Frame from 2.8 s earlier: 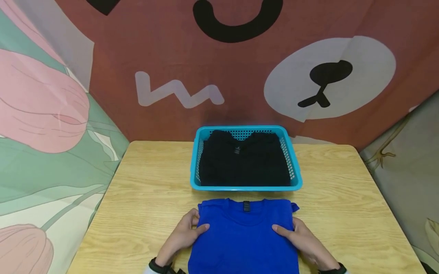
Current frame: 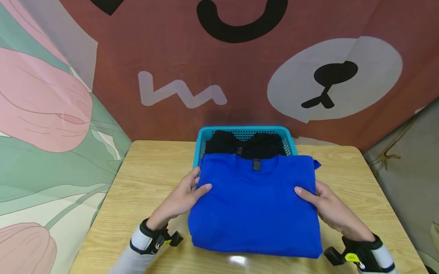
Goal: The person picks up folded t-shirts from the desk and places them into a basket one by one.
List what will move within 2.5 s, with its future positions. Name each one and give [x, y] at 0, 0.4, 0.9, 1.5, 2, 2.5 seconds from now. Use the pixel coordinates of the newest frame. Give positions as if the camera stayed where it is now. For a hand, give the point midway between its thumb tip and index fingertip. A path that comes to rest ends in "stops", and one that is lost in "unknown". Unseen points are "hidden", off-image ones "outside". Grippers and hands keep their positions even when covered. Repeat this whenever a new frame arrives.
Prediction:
folded blue t-shirt: [256, 204] [254, 190] [251, 174] [247, 164] [244, 162] [244, 161]
left hand: [212, 175] [212, 164] [210, 150] [209, 145] [209, 143] [211, 141]
right hand: [298, 182] [296, 170] [290, 154] [279, 146] [272, 146] [275, 148]

